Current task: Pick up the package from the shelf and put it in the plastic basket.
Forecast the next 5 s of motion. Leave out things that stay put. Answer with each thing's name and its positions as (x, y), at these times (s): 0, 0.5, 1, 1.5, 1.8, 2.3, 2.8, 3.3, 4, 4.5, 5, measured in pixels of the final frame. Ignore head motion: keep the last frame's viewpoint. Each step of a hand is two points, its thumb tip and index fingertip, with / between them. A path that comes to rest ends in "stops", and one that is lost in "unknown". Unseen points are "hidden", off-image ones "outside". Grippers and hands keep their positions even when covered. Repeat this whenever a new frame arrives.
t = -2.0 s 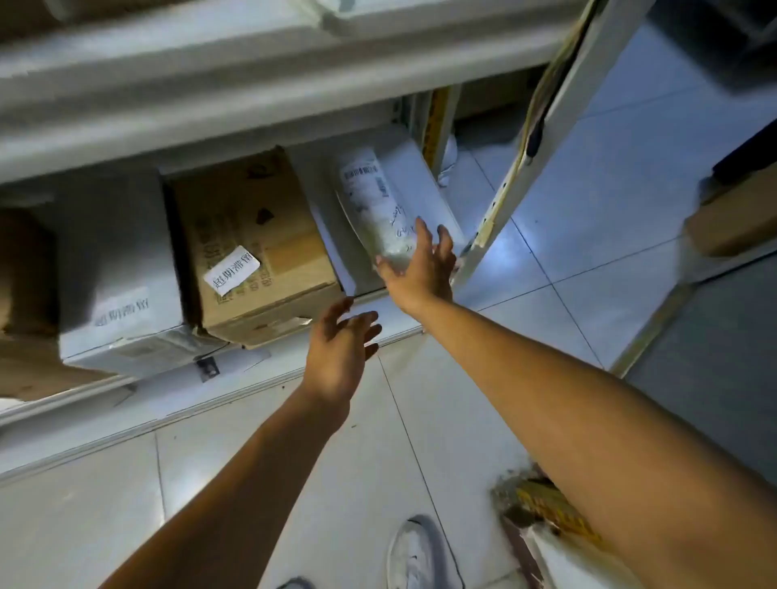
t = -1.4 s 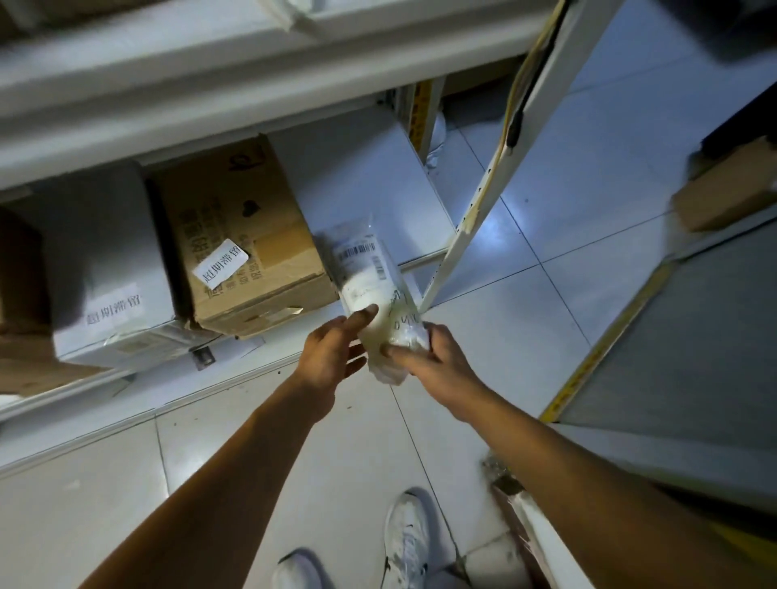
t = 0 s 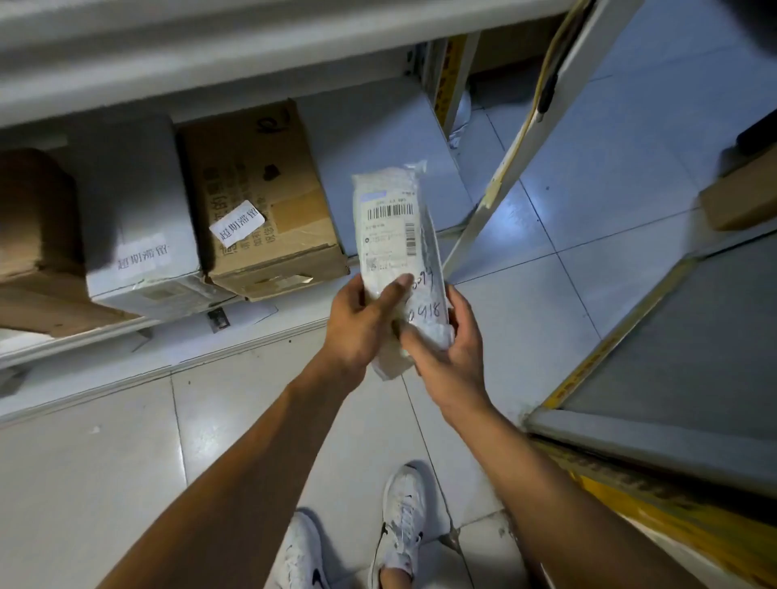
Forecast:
white plastic-wrapped package: (398, 267) (372, 161) (391, 160) (391, 160) (391, 160) (391, 160) (391, 160) (391, 160) hidden hidden hidden
brown cardboard box with yellow tape: (259, 202) (259, 202) (271, 208) (314, 276) (335, 314) (440, 419) (474, 581) outside outside outside outside
left hand: (403, 280)/(400, 272) (306, 293)/(288, 293) (246, 284)/(253, 287) (279, 354)/(290, 349) (274, 424)/(297, 402) (334, 448)/(357, 434) outside/(416, 571) outside outside outside outside
right hand: (397, 326)/(432, 284) (359, 212)/(404, 181) (311, 242)/(334, 218) (363, 325)/(381, 316) (392, 357)/(404, 328) (490, 485)/(466, 456) outside outside outside outside outside

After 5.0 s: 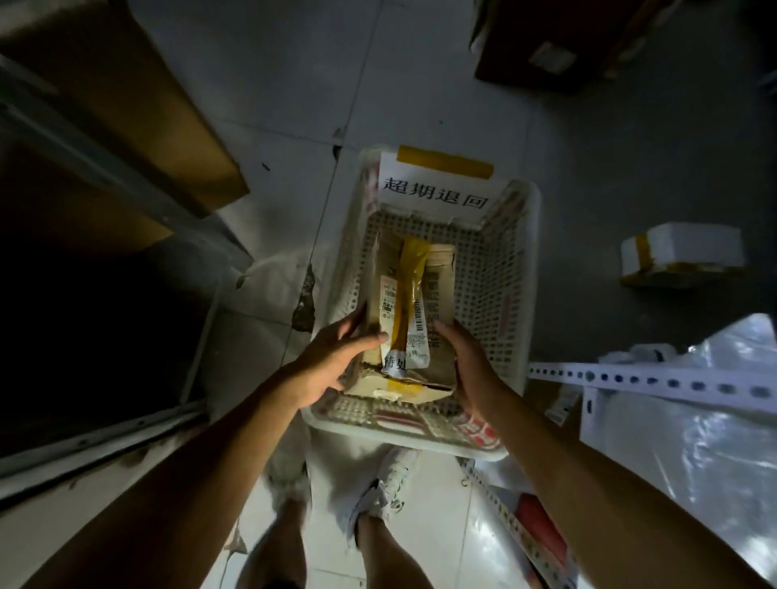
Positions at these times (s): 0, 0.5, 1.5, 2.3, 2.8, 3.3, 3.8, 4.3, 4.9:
brown cardboard box with yellow tape: (409, 316) (418, 266) (388, 237) (385, 236) (386, 229) (380, 238) stops
left hand: (390, 335)/(372, 297) (390, 270)/(391, 254) (368, 262)/(373, 258) (363, 261)/(368, 259) (370, 269)/(370, 261) (361, 298)/(361, 281) (293, 404)/(281, 375) (202, 548)/(191, 512) outside
right hand: (430, 328)/(423, 321) (428, 264)/(435, 260) (401, 243)/(407, 236) (392, 245)/(406, 235) (387, 252)/(399, 236) (395, 291)/(399, 286) (334, 373)/(330, 358) (249, 483)/(243, 466) outside

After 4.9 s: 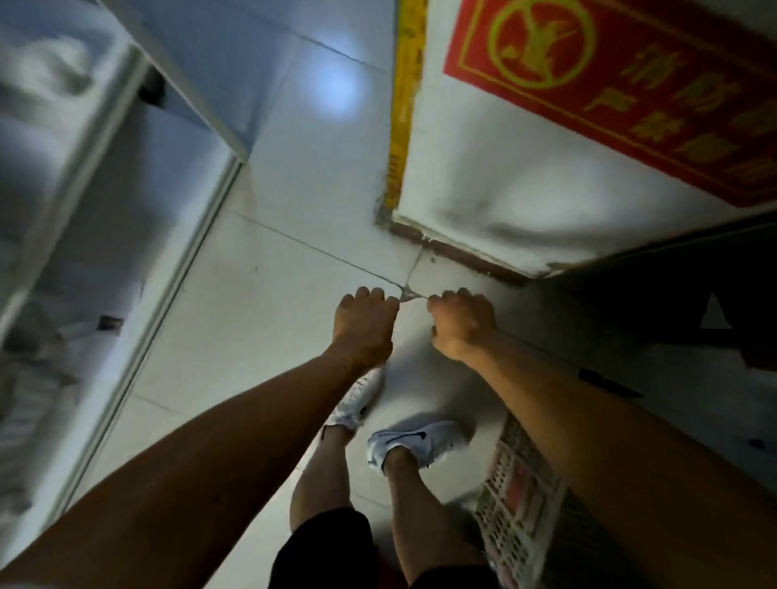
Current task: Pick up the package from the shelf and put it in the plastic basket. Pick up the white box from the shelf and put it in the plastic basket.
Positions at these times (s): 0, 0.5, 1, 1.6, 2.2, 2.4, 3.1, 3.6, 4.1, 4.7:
white box: hidden outside outside outside outside (58, 258) (366, 266) (528, 333) (671, 436) (712, 556)
left hand: (376, 327)/(390, 301) (204, 352)/(208, 324) (31, 342)/outside outside outside (66, 280)/(57, 267) (344, 289)/(347, 268) (504, 342)/(489, 320) (689, 446)/(648, 394) (723, 546)/(714, 528)
right hand: (439, 319)/(435, 304) (276, 305)/(269, 297) (37, 304)/(10, 253) outside (75, 327)/(67, 237) (103, 303)/(125, 229) (374, 287)/(378, 274) (546, 362)/(522, 344) (686, 468)/(637, 431) (712, 579)/(671, 540)

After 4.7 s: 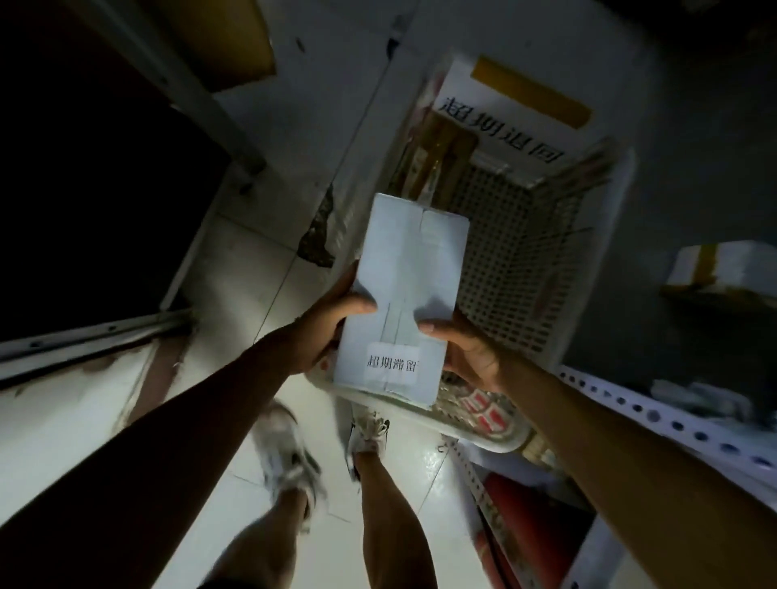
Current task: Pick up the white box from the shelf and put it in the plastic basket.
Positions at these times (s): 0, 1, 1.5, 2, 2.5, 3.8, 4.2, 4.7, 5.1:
white box: (402, 299) (389, 280) (383, 270) (386, 263) (388, 261) hidden hidden hidden hidden
left hand: (376, 308)/(381, 272) (377, 295)/(361, 318) unknown
right hand: (411, 332)/(408, 304) (387, 298)/(415, 275) (383, 312)/(401, 276) (381, 299)/(405, 272) (397, 302)/(395, 286) (107, 584)/(97, 563) outside outside outside

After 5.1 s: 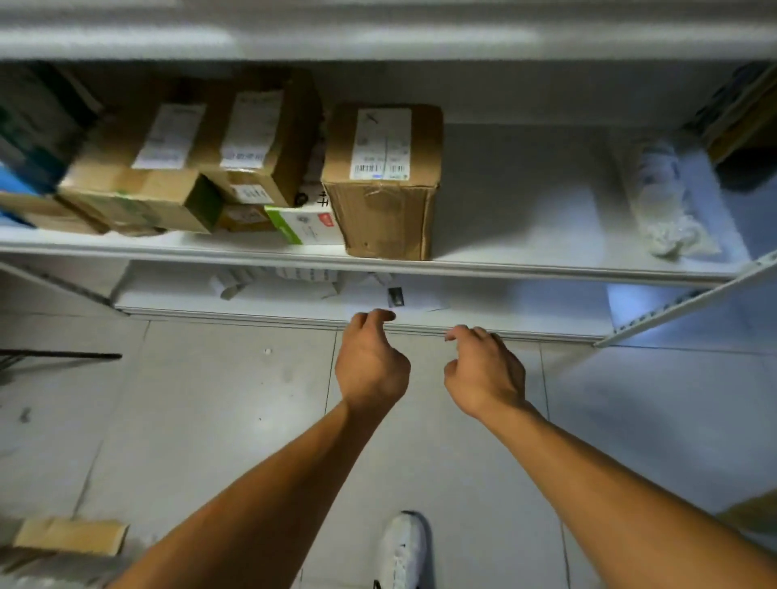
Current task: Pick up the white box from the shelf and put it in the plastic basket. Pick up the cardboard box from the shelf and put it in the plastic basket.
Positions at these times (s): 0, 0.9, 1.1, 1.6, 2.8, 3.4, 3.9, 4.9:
small cardboard box with X-marked label: (384, 180) (413, 294) (416, 326) (438, 356) (465, 366) (549, 447) outside outside
left hand: (385, 351)/(387, 305) (344, 223)/(371, 274) (357, 267)/(378, 304) (387, 330)/(386, 329) (398, 334)/(425, 361) (527, 405)/(511, 465) (657, 572)/outside outside
right hand: (456, 357)/(450, 326) (474, 227)/(449, 261) (473, 273)/(453, 300) (482, 289)/(472, 301) (552, 343)/(508, 348) (694, 489)/(596, 496) outside outside

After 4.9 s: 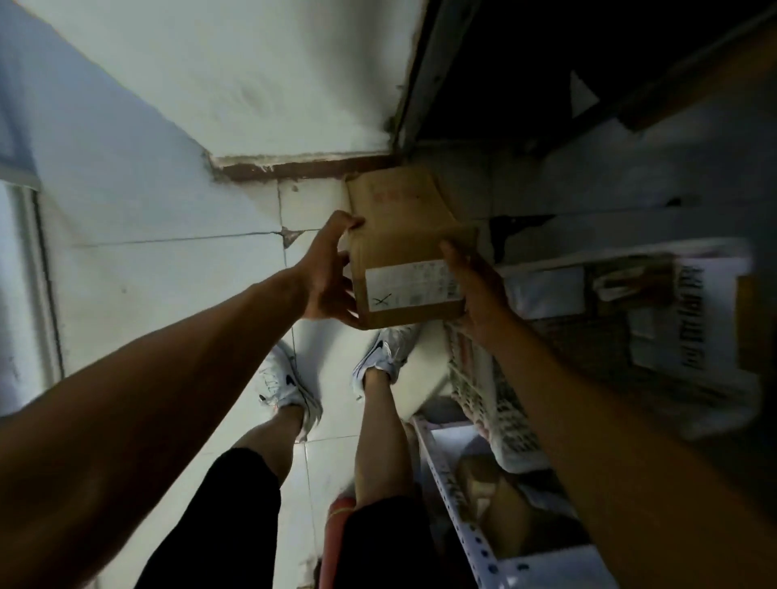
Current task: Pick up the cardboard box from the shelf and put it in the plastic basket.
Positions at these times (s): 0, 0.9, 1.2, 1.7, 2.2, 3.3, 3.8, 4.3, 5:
small cardboard box with X-marked label: (410, 251) (577, 376) (569, 385) (611, 365) (649, 354) (662, 309) (658, 310) (658, 310) hidden
left hand: (361, 220)/(376, 262) (568, 337)/(552, 329) (562, 348)/(543, 352) (620, 350)/(615, 340) (643, 335)/(642, 331) (655, 298)/(660, 294) (679, 290)/(685, 302) (592, 280)/(599, 264) (160, 309)/(177, 268)
right hand: (438, 241)/(432, 255) (613, 393)/(602, 390) (595, 391)/(606, 389) (632, 364)/(630, 397) (660, 356)/(661, 374) (658, 309)/(680, 336) (663, 335)/(661, 331) (619, 308)/(624, 292) (229, 283)/(225, 260)

